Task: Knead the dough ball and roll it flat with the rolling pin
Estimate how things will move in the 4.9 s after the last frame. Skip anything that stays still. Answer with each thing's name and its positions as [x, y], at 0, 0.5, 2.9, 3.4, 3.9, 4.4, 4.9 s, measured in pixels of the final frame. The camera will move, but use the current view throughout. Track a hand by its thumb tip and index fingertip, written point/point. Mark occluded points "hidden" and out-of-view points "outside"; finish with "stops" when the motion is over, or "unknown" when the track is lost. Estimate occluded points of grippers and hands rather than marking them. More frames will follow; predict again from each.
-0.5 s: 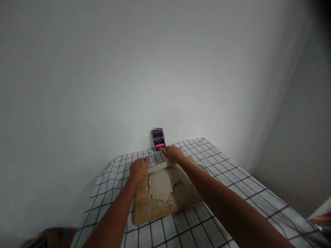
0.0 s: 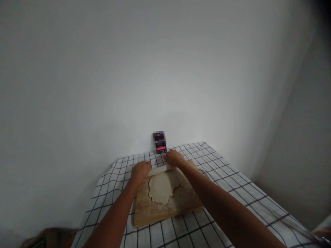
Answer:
wooden rolling pin: [159, 170] [159, 180] [171, 167] [174, 174] [178, 190] [170, 197] [168, 183]
flattened dough: [163, 186] [161, 190] [165, 184] [169, 186] [175, 185] [168, 188] [167, 186]
left hand: [149, 163]/[147, 168] [148, 177]/[150, 174] unknown
right hand: [165, 156]/[167, 157] [166, 175]/[168, 170] [179, 156]/[180, 158] [183, 167]/[183, 168] [185, 184]/[184, 184] [177, 200]/[178, 182] [174, 174]/[178, 175]

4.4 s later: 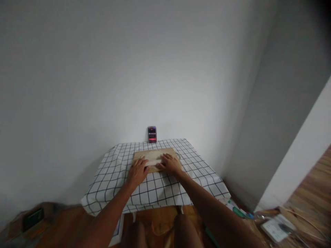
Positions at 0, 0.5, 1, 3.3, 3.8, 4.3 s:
wooden rolling pin: [154, 163] [154, 158] [154, 153] [154, 155] [154, 153] [154, 152]
left hand: [150, 166]/[151, 161] [150, 152]/[148, 155] [148, 145]/[146, 150] [147, 151]/[148, 153] [147, 146]/[146, 151] [149, 144]/[147, 148]
right hand: [158, 165]/[160, 157] [158, 151]/[161, 155] [159, 145]/[162, 148] [161, 148]/[162, 150] [161, 145]/[163, 148] [161, 144]/[163, 145]

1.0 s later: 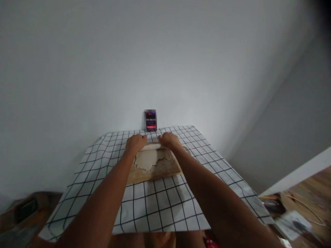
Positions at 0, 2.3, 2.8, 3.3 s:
left hand: [145, 136]/[142, 141] [143, 146]/[144, 147] [143, 138]/[141, 143] [145, 134]/[143, 139]

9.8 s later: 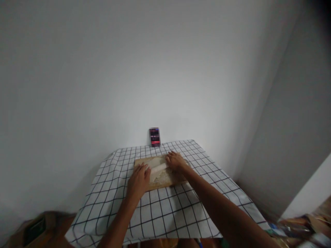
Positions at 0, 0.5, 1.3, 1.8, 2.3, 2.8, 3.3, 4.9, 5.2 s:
left hand: [149, 169]/[149, 166] [148, 173]/[149, 168] [146, 172]/[149, 171] [146, 172]/[148, 168] [147, 172]/[150, 171] [146, 173]/[149, 167] [147, 173]/[149, 169] [148, 174]/[150, 169] [150, 176]/[151, 170]

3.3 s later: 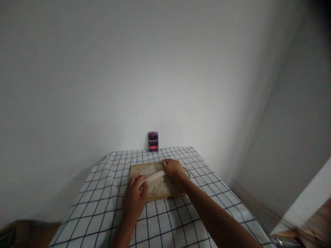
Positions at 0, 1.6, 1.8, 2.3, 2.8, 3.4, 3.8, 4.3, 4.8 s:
wooden rolling pin: [155, 177] [154, 177] [155, 179] [154, 179] [162, 170] [167, 164] [168, 164] [169, 163] [161, 171]
left hand: [145, 182]/[147, 177] [146, 183]/[148, 177] [148, 185]/[149, 179] [144, 184]/[145, 178] [143, 183]/[141, 173] [158, 178]/[153, 166] unknown
right hand: [164, 163]/[163, 165] [165, 163]/[163, 163] [168, 167]/[166, 166] [161, 182]/[165, 171] [166, 173]/[174, 176] [170, 169]/[175, 177] [170, 168]/[175, 177] [171, 168]/[176, 177] [166, 177]/[173, 180]

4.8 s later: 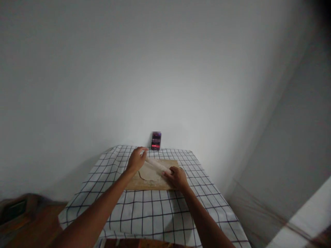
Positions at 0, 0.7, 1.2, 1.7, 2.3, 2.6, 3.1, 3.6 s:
wooden rolling pin: [160, 167] [152, 175] [153, 176] [152, 178] [153, 174] stops
left hand: [146, 152]/[148, 151] [144, 163]/[144, 161] [144, 163]/[144, 162] [144, 166]/[145, 163] [145, 166]/[144, 164] [146, 166]/[145, 163] [147, 168]/[145, 165] [148, 168]/[146, 165]
right hand: [164, 172]/[169, 176] [163, 166]/[165, 170] [164, 169]/[162, 169] [164, 171]/[162, 173] [162, 161]/[160, 162] [163, 168]/[161, 169] [162, 165]/[160, 167] [160, 163]/[158, 163]

